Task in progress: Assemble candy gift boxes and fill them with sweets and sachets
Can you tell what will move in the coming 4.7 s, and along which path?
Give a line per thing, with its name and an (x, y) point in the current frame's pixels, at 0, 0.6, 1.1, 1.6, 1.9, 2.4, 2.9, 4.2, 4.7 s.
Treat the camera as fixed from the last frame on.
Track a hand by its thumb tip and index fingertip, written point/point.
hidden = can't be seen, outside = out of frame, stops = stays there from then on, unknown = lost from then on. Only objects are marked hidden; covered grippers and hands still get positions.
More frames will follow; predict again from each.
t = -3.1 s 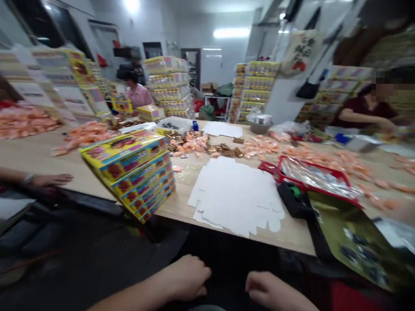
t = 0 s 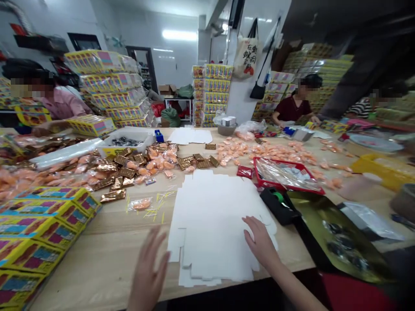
bundle of wrapped wooden sticks: (287, 175) (287, 175) (277, 172) (279, 170) (283, 174) (280, 166) (291, 157) (214, 188) (213, 167)
left hand: (166, 256)/(164, 238) (248, 230)/(250, 223) (241, 231)/(245, 214) unknown
right hand: (244, 231)/(239, 221) (298, 204)/(290, 199) (276, 172)/(284, 168) (285, 173)/(282, 170) (287, 178)/(286, 170) (290, 174)/(291, 173) (293, 167)/(294, 166) (223, 206)/(215, 199) (220, 168)/(222, 166)

